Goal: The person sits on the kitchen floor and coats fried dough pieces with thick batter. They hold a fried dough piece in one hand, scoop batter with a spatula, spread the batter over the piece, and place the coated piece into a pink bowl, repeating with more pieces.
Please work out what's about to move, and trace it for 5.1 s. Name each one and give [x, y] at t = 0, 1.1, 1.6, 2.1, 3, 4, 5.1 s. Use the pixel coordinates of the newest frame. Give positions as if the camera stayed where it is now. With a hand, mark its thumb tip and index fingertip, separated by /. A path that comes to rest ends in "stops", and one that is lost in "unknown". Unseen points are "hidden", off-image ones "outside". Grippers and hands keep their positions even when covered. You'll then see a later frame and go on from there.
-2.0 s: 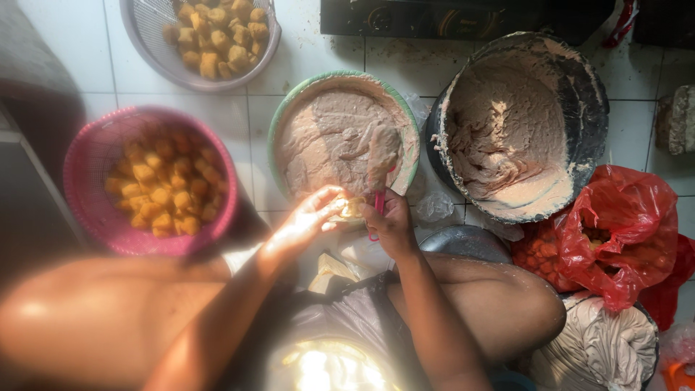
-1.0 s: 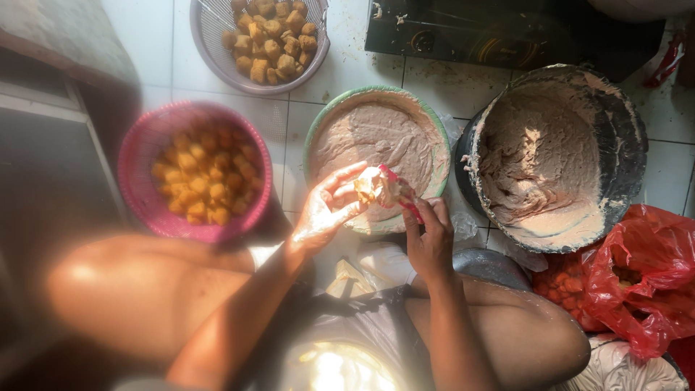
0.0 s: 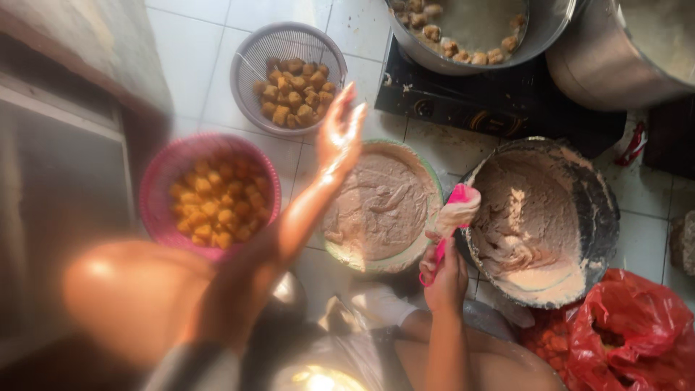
pink spatula: [448, 226] [469, 198] [477, 177] [411, 172] [459, 166] [426, 174] [428, 193]
golden fried dough piece: hidden hidden [357, 147] [386, 213] [434, 208] [390, 166] hidden
left hand: [363, 109]/[350, 83] [231, 140]/[226, 139] [343, 145]/[351, 142] [368, 200]/[379, 200] [418, 213]/[430, 205] [391, 184]/[388, 150] [276, 142]/[259, 124]
right hand: [452, 238]/[430, 234] [462, 219]/[450, 216] [451, 205]/[453, 205] [382, 223]/[394, 199] [442, 210]/[443, 194] [442, 200]/[453, 189] [444, 212]/[441, 222]

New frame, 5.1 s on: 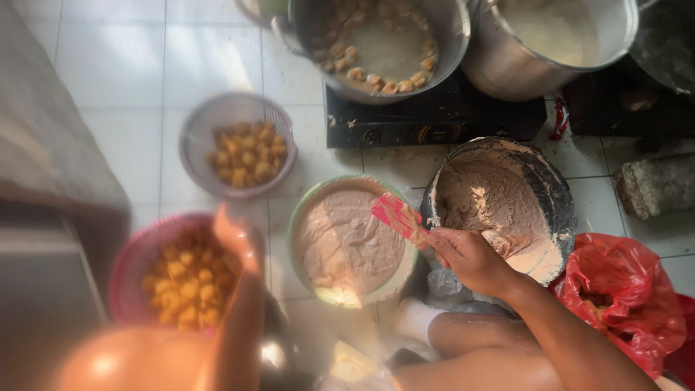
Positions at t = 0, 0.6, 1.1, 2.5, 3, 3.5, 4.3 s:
pink spatula: [408, 225] [351, 291] [332, 302] [416, 231] [428, 230] [440, 230] [431, 241]
golden fried dough piece: hidden hidden hidden [413, 267] [388, 239] [408, 235] [382, 238]
left hand: [237, 214]/[215, 201] [204, 257]/[184, 254] [200, 261]/[182, 258] [406, 274]/[407, 258] [379, 245]/[382, 246] [413, 266]/[391, 215] [377, 245]/[370, 224]
right hand: [430, 240]/[430, 250] [366, 290]/[364, 287] [345, 307]/[344, 314] [417, 278]/[413, 263] [437, 264]/[433, 267] [468, 253]/[468, 238] [461, 266]/[457, 254]

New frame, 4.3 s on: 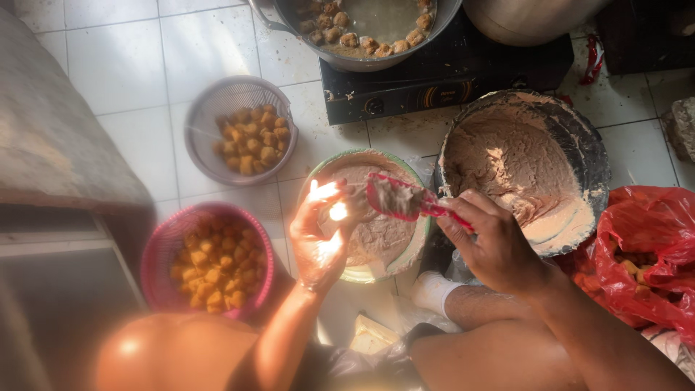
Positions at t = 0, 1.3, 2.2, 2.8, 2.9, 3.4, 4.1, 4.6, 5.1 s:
pink spatula: [413, 202] [473, 159] [437, 179] [444, 164] [449, 158] [428, 182] [440, 188] [470, 171] [453, 179]
golden fried dough piece: hidden hidden hidden [414, 224] [415, 216] [392, 179] [399, 203] [357, 223] hidden
left hand: [354, 210]/[344, 191] [255, 255]/[250, 256] [426, 244]/[427, 204] [412, 240]/[395, 207] [411, 231]/[406, 209] [387, 188]/[390, 194] [409, 222]/[378, 168] [357, 199]/[357, 200] [278, 127]/[256, 116]
right hand: [444, 225]/[441, 213] [484, 185]/[469, 184] [429, 229]/[430, 221] [426, 227]/[429, 211] [426, 223]/[429, 209] [441, 217]/[439, 225] [464, 209]/[469, 192] [485, 192]/[491, 182] [469, 200]/[455, 208]

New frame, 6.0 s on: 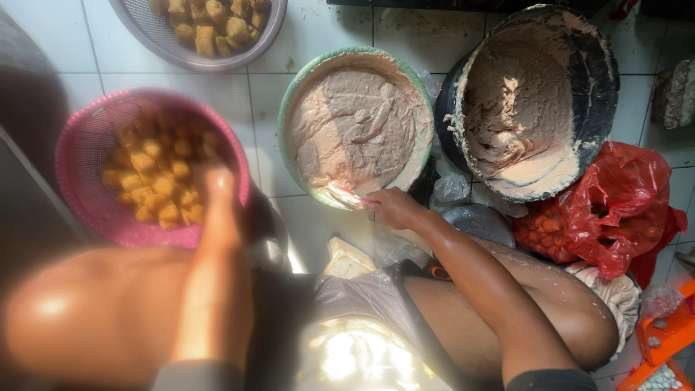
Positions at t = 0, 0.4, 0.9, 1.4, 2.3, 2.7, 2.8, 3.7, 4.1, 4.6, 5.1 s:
pink spatula: [350, 197] [363, 145] [512, 124] [508, 111] [486, 121] [509, 133] [493, 143] [477, 117] [488, 122] [504, 119] [510, 124]
golden fried dough piece: hidden [275, 90] [480, 177] [478, 165] [468, 102] [448, 134] [429, 120] [360, 128] outside hidden hidden
left hand: [208, 144]/[192, 144] [276, 103]/[258, 91] [458, 179]/[455, 153] [444, 169]/[433, 148] [463, 124]/[453, 101] [457, 156]/[433, 84] [444, 143]/[422, 74] [370, 122]/[365, 109] outside [248, 156]/[239, 155] [247, 155]/[239, 155]
right hand: [368, 205]/[364, 205] [375, 173]/[372, 169] [473, 191]/[470, 159] [488, 177]/[472, 152] [520, 154]/[498, 158] [530, 158]/[545, 139] [522, 163]/[537, 144] [503, 141]/[489, 149] [512, 139]/[486, 156] [516, 137]/[496, 143] [526, 149]/[508, 149]

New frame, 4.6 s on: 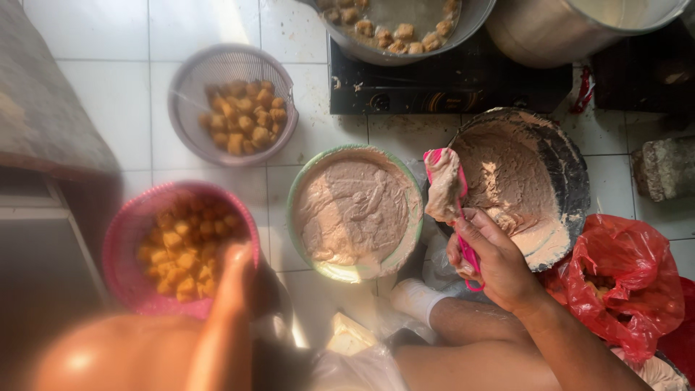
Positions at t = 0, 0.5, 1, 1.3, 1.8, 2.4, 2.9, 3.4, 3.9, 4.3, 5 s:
pink spatula: [452, 207] [453, 212] [467, 222] [461, 207] [477, 204] [456, 228] [455, 231] [436, 229] [473, 206] [475, 212] [465, 212]
golden fried dough piece: hidden hidden [229, 178] [423, 245] [437, 255] [428, 234] [400, 224] [387, 208] hidden hidden hidden
left hand: [248, 242]/[241, 241] [247, 241]/[241, 242] [244, 185]/[236, 183] [407, 252]/[401, 237] [423, 253]/[431, 243] [419, 242]/[424, 228] [418, 245]/[406, 210] [391, 215]/[395, 189] [348, 170]/[356, 175] [276, 150]/[255, 134] [238, 250]/[236, 247]
right hand: [463, 223]/[450, 228] [469, 234]/[456, 234] [460, 254]/[455, 257] [428, 260]/[442, 253] [455, 257]/[454, 246] [484, 263]/[467, 259] [484, 254]/[497, 242] [468, 254]/[474, 239] [493, 232]/[484, 227] [497, 234]/[470, 245] [479, 235]/[463, 241]

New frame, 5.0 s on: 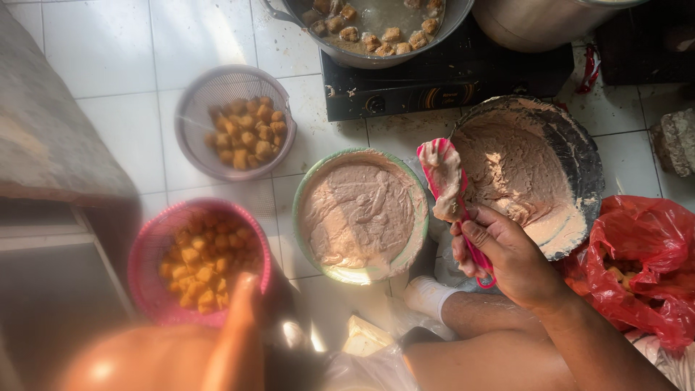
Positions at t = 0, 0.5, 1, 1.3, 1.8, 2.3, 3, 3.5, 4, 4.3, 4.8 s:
pink spatula: [453, 201] [460, 202] [460, 196] [475, 194] [453, 199] [446, 212] [455, 223] [542, 176] [442, 219] [409, 233] [349, 259]
golden fried dough piece: hidden [297, 181] [426, 253] [435, 248] [411, 226] [409, 227] [377, 215] [371, 110] hidden hidden hidden
left hand: [249, 259]/[248, 256] [302, 191]/[281, 168] [429, 248]/[435, 251] [429, 258]/[429, 232] [412, 227]/[412, 225] [413, 254]/[422, 213] [384, 229]/[373, 199] [356, 102]/[378, 84] [392, 126]/[380, 100] [274, 155]/[255, 140] [243, 236]/[234, 229]
right hand: [468, 222]/[454, 230] [452, 240]/[454, 239] [438, 253]/[444, 234] [443, 249]/[454, 232] [453, 241]/[450, 245] [465, 236]/[464, 225] [469, 246]/[469, 235] [549, 208]/[525, 206] [494, 185]/[482, 171] [447, 233]/[430, 225] [367, 268]/[361, 262]

